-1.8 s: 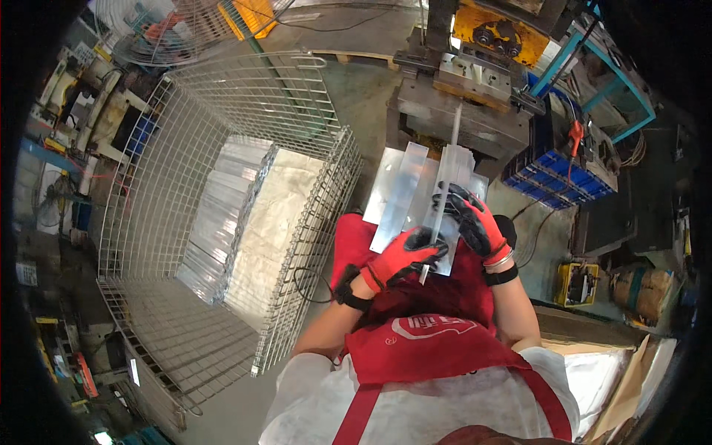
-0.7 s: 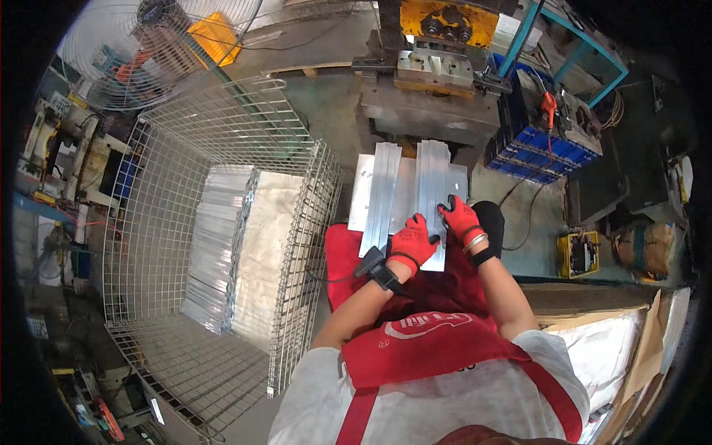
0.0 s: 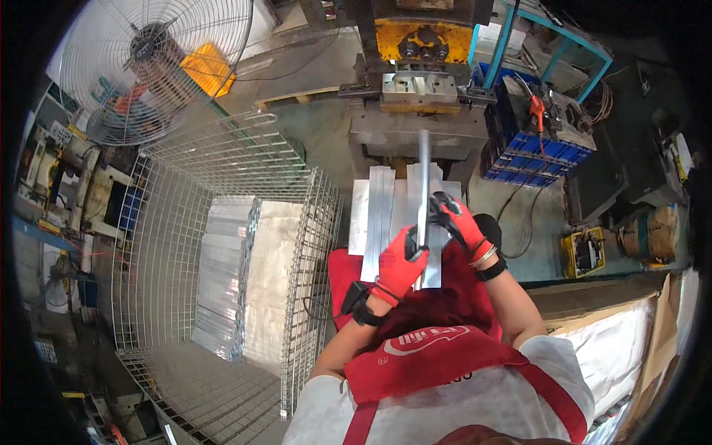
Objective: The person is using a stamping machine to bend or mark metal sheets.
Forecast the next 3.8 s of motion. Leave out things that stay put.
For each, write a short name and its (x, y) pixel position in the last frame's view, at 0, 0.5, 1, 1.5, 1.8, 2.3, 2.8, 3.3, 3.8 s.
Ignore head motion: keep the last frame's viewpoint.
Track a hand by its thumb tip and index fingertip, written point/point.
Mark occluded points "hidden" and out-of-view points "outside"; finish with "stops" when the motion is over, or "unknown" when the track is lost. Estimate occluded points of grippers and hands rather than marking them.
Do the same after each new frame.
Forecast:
flat metal strip: (424, 198) (436, 172) (424, 148) (424, 146) (424, 145) (425, 144) (425, 142) (440, 182) (435, 171)
left hand: (424, 251)/(413, 230) (407, 224)/(414, 214) (419, 186)/(424, 192) (425, 182)/(431, 190) (421, 181)/(429, 185) (422, 179)/(429, 184) (423, 180)/(431, 185) (396, 229)/(392, 215) (405, 219)/(413, 209)
right hand: (436, 206)/(431, 198) (445, 157)/(424, 154) (428, 131)/(415, 126) (427, 157)/(420, 154) (429, 156)/(420, 153) (428, 154)/(419, 153) (429, 153)/(421, 151) (435, 207)/(430, 168) (438, 154)/(442, 165)

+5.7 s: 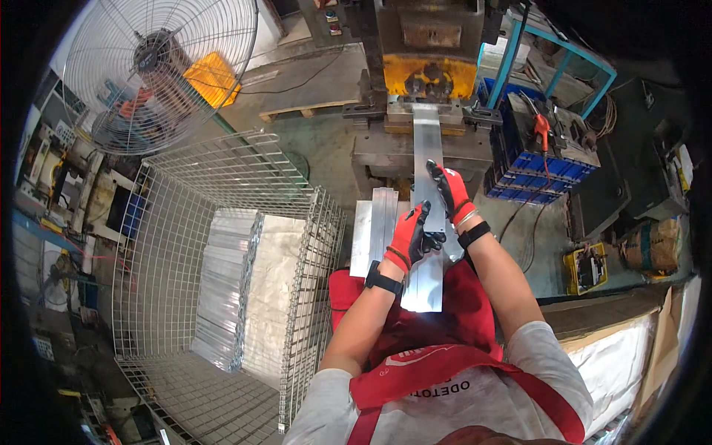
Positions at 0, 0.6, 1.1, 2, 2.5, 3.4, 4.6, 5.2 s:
flat metal strip: (428, 165) (434, 192) (384, 230) (368, 241) (370, 243) (368, 232) stops
flat metal strip: hidden (422, 247) (422, 247) (422, 247) (426, 247) (429, 167) stops
left hand: (424, 202)/(434, 209) (433, 243)/(430, 236) (400, 285)/(362, 258) (381, 284)/(355, 256) (376, 277)/(352, 255) (423, 214)/(431, 215) (427, 204)/(432, 208) (429, 206)/(429, 213)
right hand: (433, 166)/(428, 173) (449, 186)/(448, 189) (421, 239)/(416, 229) (441, 250)/(451, 234) (432, 260)/(451, 250) (438, 174)/(438, 179) stops

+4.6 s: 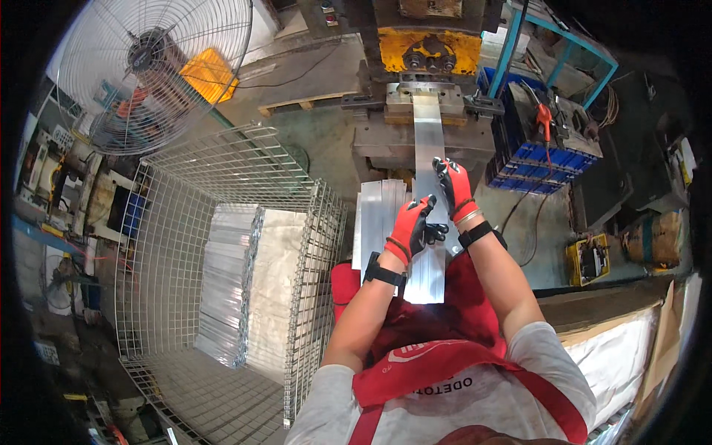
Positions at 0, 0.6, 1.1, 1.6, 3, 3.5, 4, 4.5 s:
flat metal strip: (429, 159) (430, 159) (438, 196) (447, 195) (431, 158) (430, 158) (433, 159) (429, 220)
left hand: (429, 196)/(434, 199) (431, 197)/(431, 204) (402, 249)/(394, 242) (415, 245)/(422, 232) (430, 194)/(439, 198) (430, 195)/(441, 199) (430, 195)/(441, 200) (424, 297)/(433, 270)
right hand: (437, 161)/(440, 173) (438, 161)/(438, 171) (436, 218)/(429, 188) (449, 172)/(450, 179) (436, 153)/(428, 157) (436, 150)/(437, 164) (441, 152)/(434, 155) (448, 234)/(432, 221)

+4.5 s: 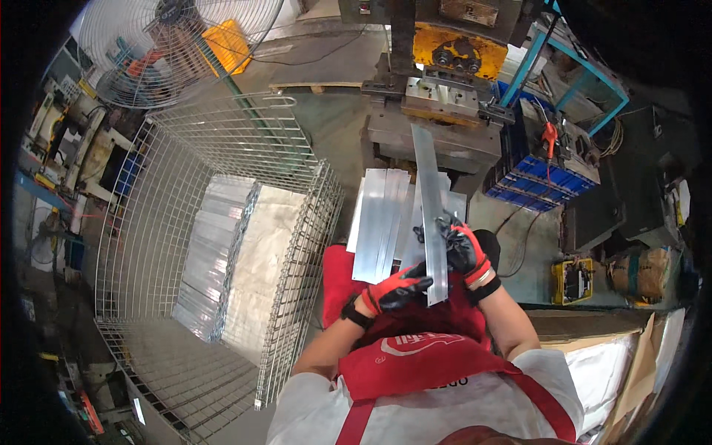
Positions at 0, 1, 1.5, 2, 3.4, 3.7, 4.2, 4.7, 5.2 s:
flat metal strip: (431, 211) (380, 223) (378, 223) (378, 223) hidden hidden hidden hidden hidden
flat metal strip: hidden (425, 229) (425, 229) (428, 229) (445, 171) (439, 157) stops
left hand: (419, 285)/(429, 261) (381, 270)/(353, 255) (381, 264)/(362, 247) (432, 283)/(408, 252) (442, 222)/(447, 215) (431, 196)/(439, 196) (436, 190)/(441, 194) stops
right hand: (448, 227)/(434, 212) (443, 132)/(448, 106) (456, 175)/(463, 163) (431, 238)/(450, 227) (452, 163)/(434, 161) (448, 157)/(436, 149) (443, 163)/(431, 162) stops

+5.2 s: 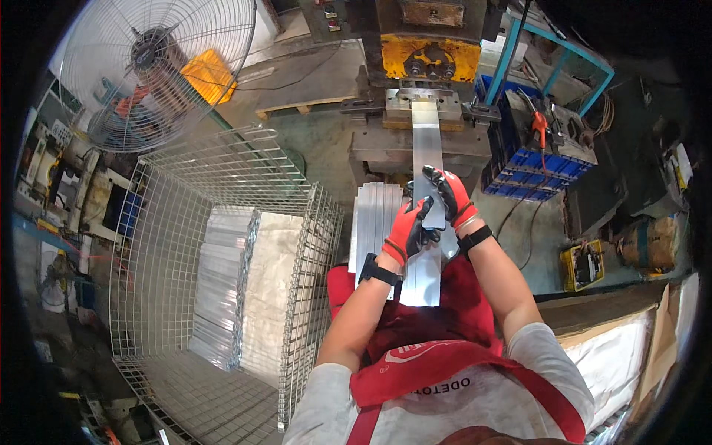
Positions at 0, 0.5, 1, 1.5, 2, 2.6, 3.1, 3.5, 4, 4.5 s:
flat metal strip: (428, 164) (451, 196) (414, 203) (430, 169) (428, 163) (427, 163) (428, 164) (429, 167) (424, 226) (391, 225)
left hand: (428, 199)/(434, 204) (441, 247)/(441, 243) (380, 236)/(353, 208) (418, 220)/(428, 225) (422, 207)/(426, 217) (422, 205)/(425, 214) (424, 206)/(426, 215) (423, 208)/(428, 215) (436, 283)/(433, 274) (412, 291)/(373, 265)
right hand: (435, 172)/(425, 175) (459, 197)/(474, 154) (443, 218)/(444, 204) (432, 148)/(425, 150) (437, 169)/(430, 174) (432, 165)/(436, 178) (434, 164)/(436, 179) (447, 159)/(440, 163) (445, 238)/(440, 230) (407, 248)/(406, 238)

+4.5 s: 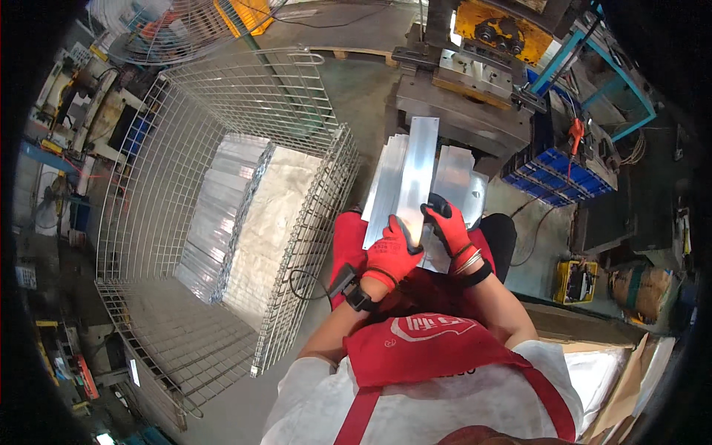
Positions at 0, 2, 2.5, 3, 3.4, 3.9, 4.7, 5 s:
flat metal strip: (451, 191) (473, 154) (464, 141) (469, 131) (468, 130) (468, 130) (465, 145) (475, 192)
left hand: (423, 254)/(389, 218) (467, 218)/(440, 176) (452, 195)/(459, 197) (460, 165)/(469, 175) (459, 164)/(468, 172) (459, 164)/(465, 171) (441, 194)/(442, 195) (413, 221)/(418, 205)
right hand: (428, 209)/(428, 198) (477, 151)/(475, 145) (472, 132)/(471, 136) (476, 141)/(466, 139) (473, 136)/(467, 141) (472, 137)/(466, 143) (478, 151)/(499, 133) (473, 208)/(472, 192)

